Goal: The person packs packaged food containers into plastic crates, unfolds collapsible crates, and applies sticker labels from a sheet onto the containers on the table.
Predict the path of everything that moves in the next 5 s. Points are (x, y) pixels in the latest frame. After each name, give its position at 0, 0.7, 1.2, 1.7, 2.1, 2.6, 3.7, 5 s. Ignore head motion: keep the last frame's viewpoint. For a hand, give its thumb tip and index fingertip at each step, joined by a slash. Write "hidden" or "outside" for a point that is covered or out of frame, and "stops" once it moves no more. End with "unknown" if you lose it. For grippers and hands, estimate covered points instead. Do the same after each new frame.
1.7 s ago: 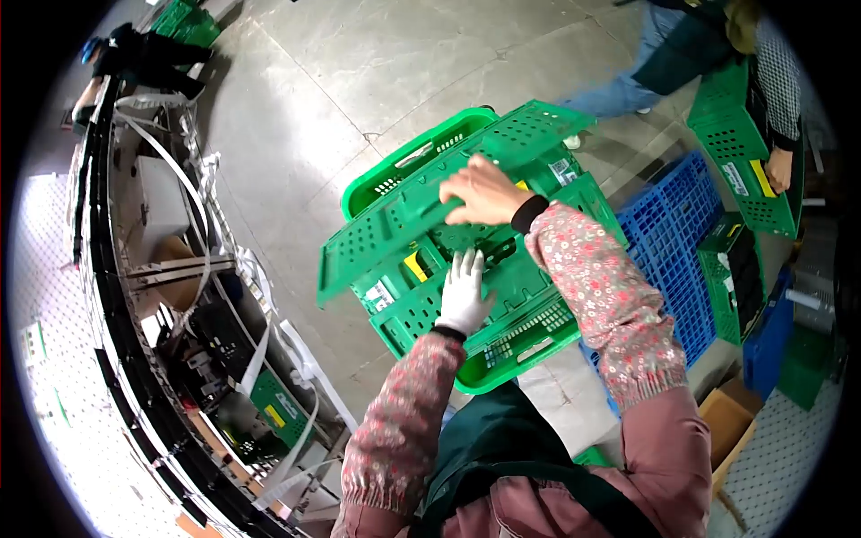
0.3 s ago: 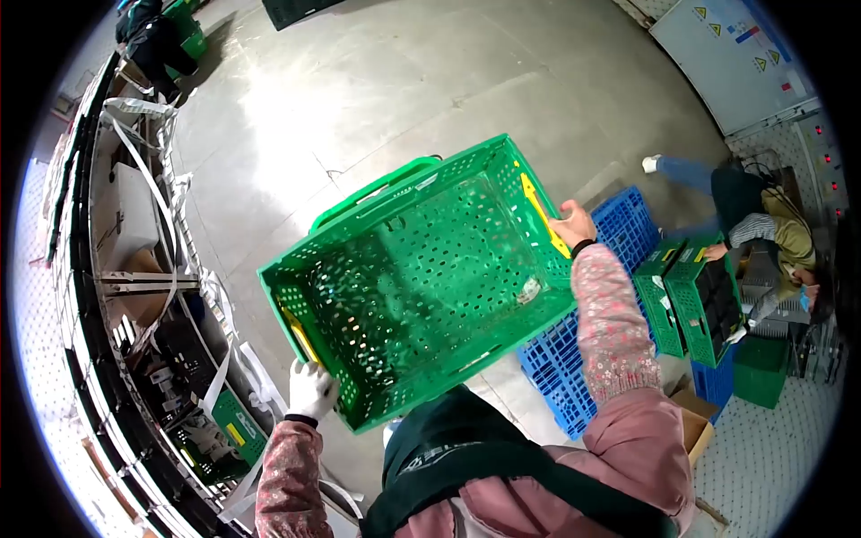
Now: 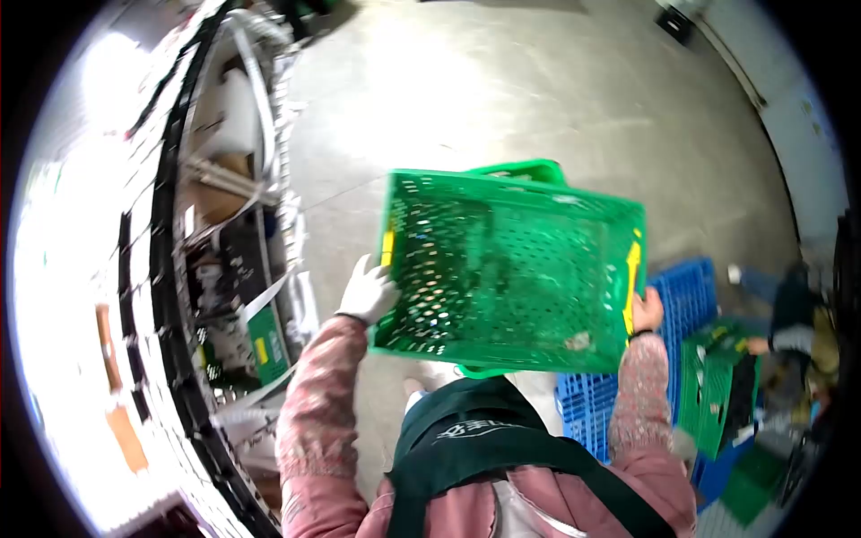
green collapsible crate with yellow latches: (509, 273) (493, 264) stops
labelled bean sprout tray: hidden (120, 425) (131, 409) (109, 400) (136, 364) (148, 371) (127, 316) (455, 249)
labelled bean sprout tray: hidden (129, 367) (129, 367) (129, 367) (129, 367) (140, 372) (106, 274) (444, 197)
labelled bean sprout tray: hidden (107, 242) (107, 242) (107, 242) (107, 242) (94, 232) (254, 254) (525, 228)
labelled bean sprout tray: hidden (115, 233) (115, 233) (115, 233) (115, 233) (112, 223) (273, 313) (506, 277)
left hand: (393, 294)/(388, 293) (173, 450)/(177, 451) (140, 425)/(147, 426) (130, 429)/(131, 429) (147, 401)/(154, 402) (136, 392)/(147, 399) (107, 296)/(108, 286) (446, 255)/(445, 245)
right hand: (633, 293)/(637, 293) (476, 158)/(500, 139) (133, 270)/(131, 264) (108, 226)/(110, 217) (106, 225)/(108, 212) (95, 210)/(98, 206) (301, 306)/(318, 318) (542, 243)/(558, 243)

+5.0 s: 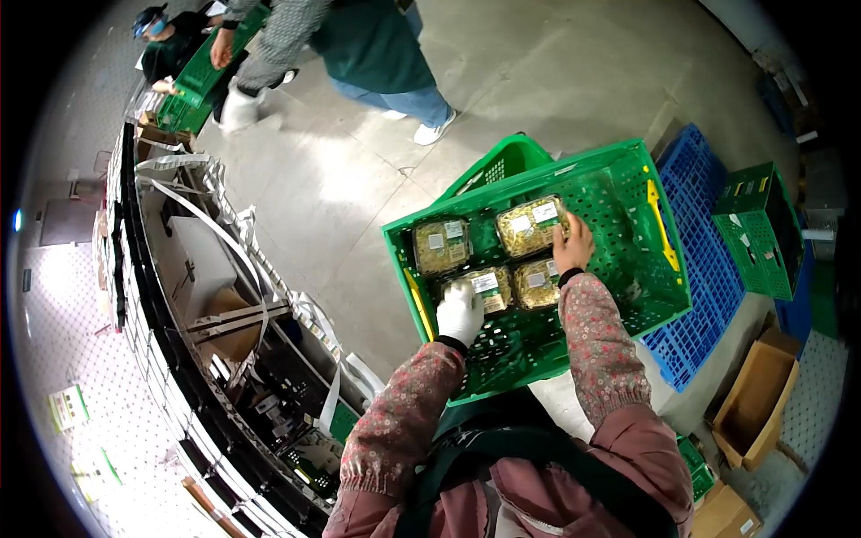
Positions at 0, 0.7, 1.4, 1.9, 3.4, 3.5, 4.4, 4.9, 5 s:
labelled bean sprout tray: (441, 245) (458, 248) stops
labelled bean sprout tray: (244, 528) (244, 528) (244, 528) (248, 529) hidden (214, 477) (469, 411) (548, 327) (569, 288)
labelled bean sprout tray: (218, 496) (218, 496) (218, 496) (218, 496) hidden (176, 462) (487, 338) stops
labelled bean sprout tray: (188, 468) (188, 468) (188, 468) (188, 468) hidden (295, 444) (554, 324) stops
labelled bean sprout tray: (189, 460) (189, 460) (189, 460) (190, 464) hidden (332, 501) (609, 373) (657, 304) (655, 305)
left hand: (477, 299)/(470, 290) (483, 324)/(480, 307) outside outside unknown
right hand: (556, 229)/(570, 218) (556, 234)/(575, 228) (202, 342)/(191, 318) (171, 455)/(161, 442) unknown

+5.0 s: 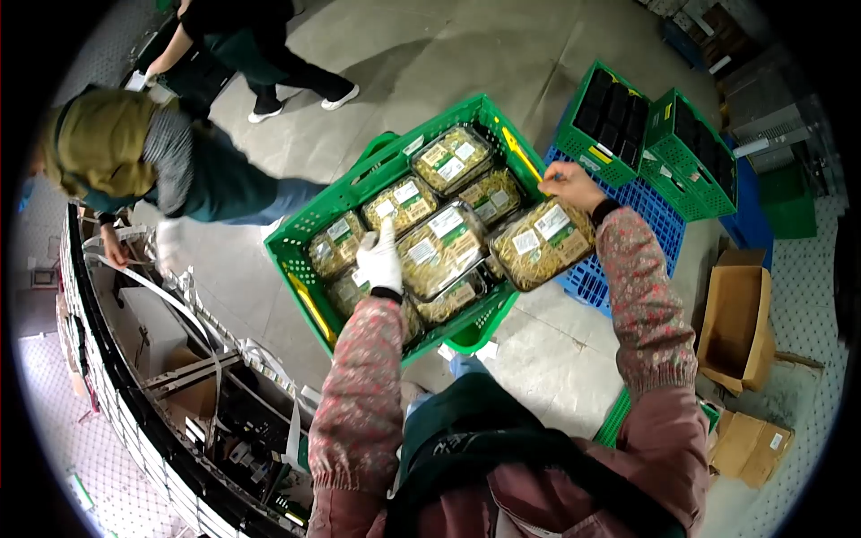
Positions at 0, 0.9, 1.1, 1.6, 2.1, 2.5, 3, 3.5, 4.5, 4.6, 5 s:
labelled bean sprout tray: (542, 242) (486, 189) (524, 198) (524, 198) (524, 198) (524, 198) (524, 198) (524, 198) hidden hidden hidden
labelled bean sprout tray: outside outside outside outside outside outside (328, 460) (440, 341) (421, 322) (413, 315) hidden
left hand: (389, 221)/(390, 235) (390, 335)/(397, 325) (327, 407)/(331, 396) outside outside outside (290, 494)/(287, 477) (403, 380)/(392, 362) (401, 319)/(408, 310) (414, 294)/(416, 277) (546, 322)/(548, 307)
right hand: (539, 186)/(545, 185) (439, 226)/(420, 197) (453, 229)/(434, 190) (423, 294)/(415, 269) (332, 371)/(339, 344) (353, 399)/(349, 390) (514, 446)/(514, 438) (564, 485)/(566, 480) (530, 470)/(528, 466) (524, 474)/(523, 468) (479, 500)/(476, 497)

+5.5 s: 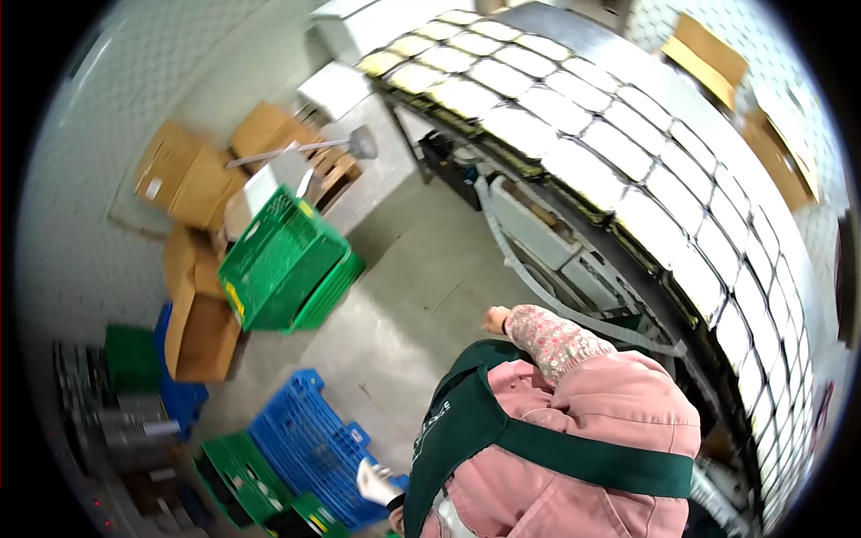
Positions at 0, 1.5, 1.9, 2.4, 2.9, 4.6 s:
left hand: (368, 467)/(365, 464) (484, 303)/(487, 306) (542, 321)/(541, 322) (568, 303)/(565, 306) (490, 298)/(489, 302) (296, 234)/(300, 236)
right hand: (484, 328)/(489, 325) (486, 377)/(490, 378) (685, 370)/(682, 385) (675, 359)/(679, 373) (679, 368)/(677, 372) (351, 153)/(363, 153)

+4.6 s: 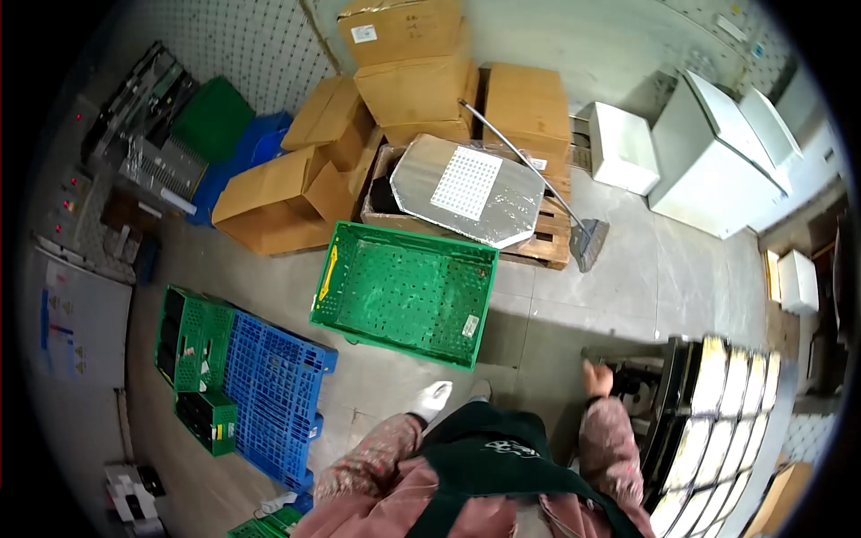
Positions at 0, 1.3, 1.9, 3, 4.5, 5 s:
sheet of green stickers: (465, 183) (464, 134) (585, 158) (756, 275) (730, 271) (739, 251)
left hand: (449, 390)/(450, 387) (467, 230)/(446, 220) (541, 165)/(544, 166) (773, 235)/(778, 219) (729, 237)/(731, 239) (741, 222)/(738, 221)
right hand: (583, 365)/(588, 380) (469, 144)/(471, 148) (645, 169)/(644, 163) (759, 269)/(756, 272) (730, 310)/(733, 311) (743, 297)/(741, 296)

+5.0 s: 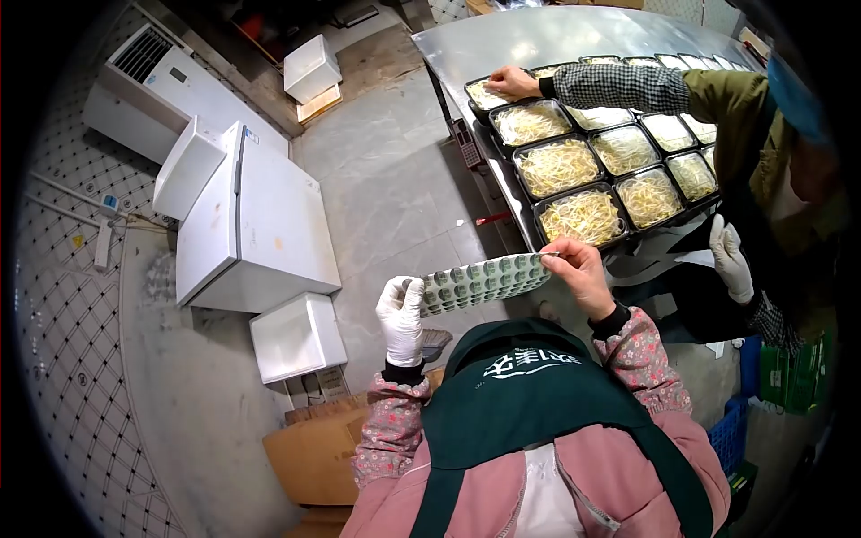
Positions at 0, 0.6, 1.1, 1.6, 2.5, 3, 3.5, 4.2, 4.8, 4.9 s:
sheet of green stickers: (482, 284) (481, 298) (485, 309) (466, 318) (455, 313) (459, 307) (454, 308) (459, 285) (479, 228) (469, 218)
left hand: (420, 282)/(420, 285) (419, 289)/(418, 293) (431, 294)/(430, 296) (422, 301)/(421, 307) (410, 302)/(408, 311) (417, 297)/(415, 304) (412, 299)/(411, 307) (414, 281)/(412, 287) (429, 212)/(428, 216) (425, 200)/(424, 205)
right hand: (547, 258)/(542, 257) (541, 267)/(541, 273) (546, 287)/(541, 271) (588, 234)/(590, 219) (578, 225)/(591, 206) (577, 224)/(592, 202) (579, 228)/(602, 202) (552, 175)/(561, 176) (519, 203)/(513, 191) (505, 205)/(502, 196)

